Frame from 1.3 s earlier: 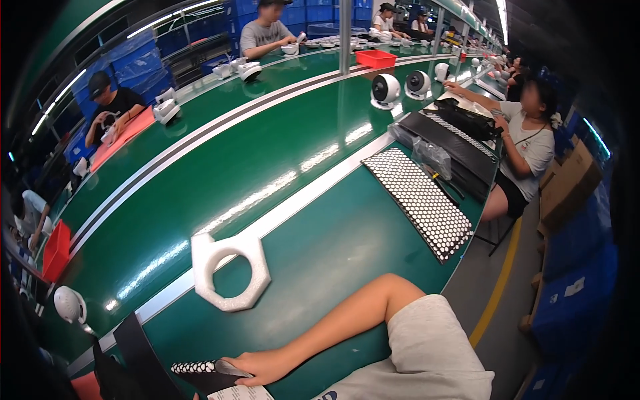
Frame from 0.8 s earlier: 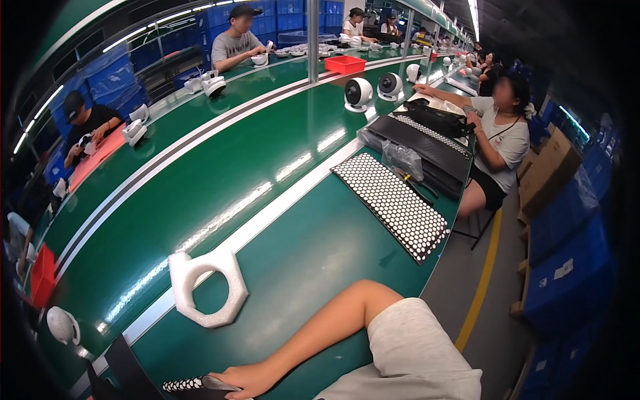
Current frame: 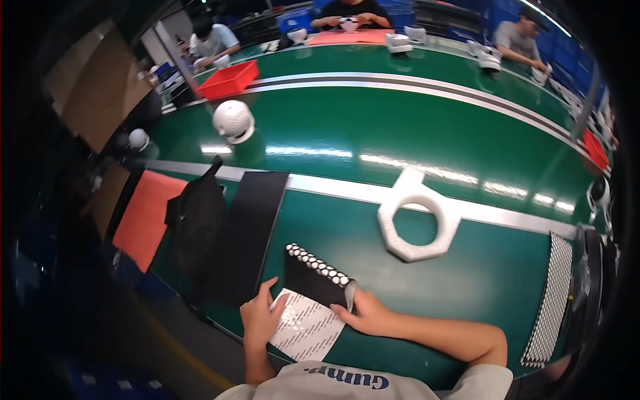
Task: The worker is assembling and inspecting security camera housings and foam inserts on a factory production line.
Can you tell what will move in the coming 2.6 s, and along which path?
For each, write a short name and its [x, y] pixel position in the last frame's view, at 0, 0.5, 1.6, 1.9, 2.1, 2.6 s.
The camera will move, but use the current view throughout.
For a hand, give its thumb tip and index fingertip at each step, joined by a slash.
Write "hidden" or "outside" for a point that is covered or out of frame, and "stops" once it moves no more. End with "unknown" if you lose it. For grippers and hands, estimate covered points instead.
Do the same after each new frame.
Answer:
left hand: [285, 298]/[274, 282] [288, 294]/[276, 279] [286, 293]/[283, 287] [273, 303]/[273, 299] [273, 294]/[265, 276] [307, 278]/[303, 257]
right hand: [334, 309]/[337, 282] [339, 302]/[339, 289] [348, 295]/[345, 283] [346, 291]/[344, 287] [351, 288]/[346, 287] [346, 294]/[357, 253]

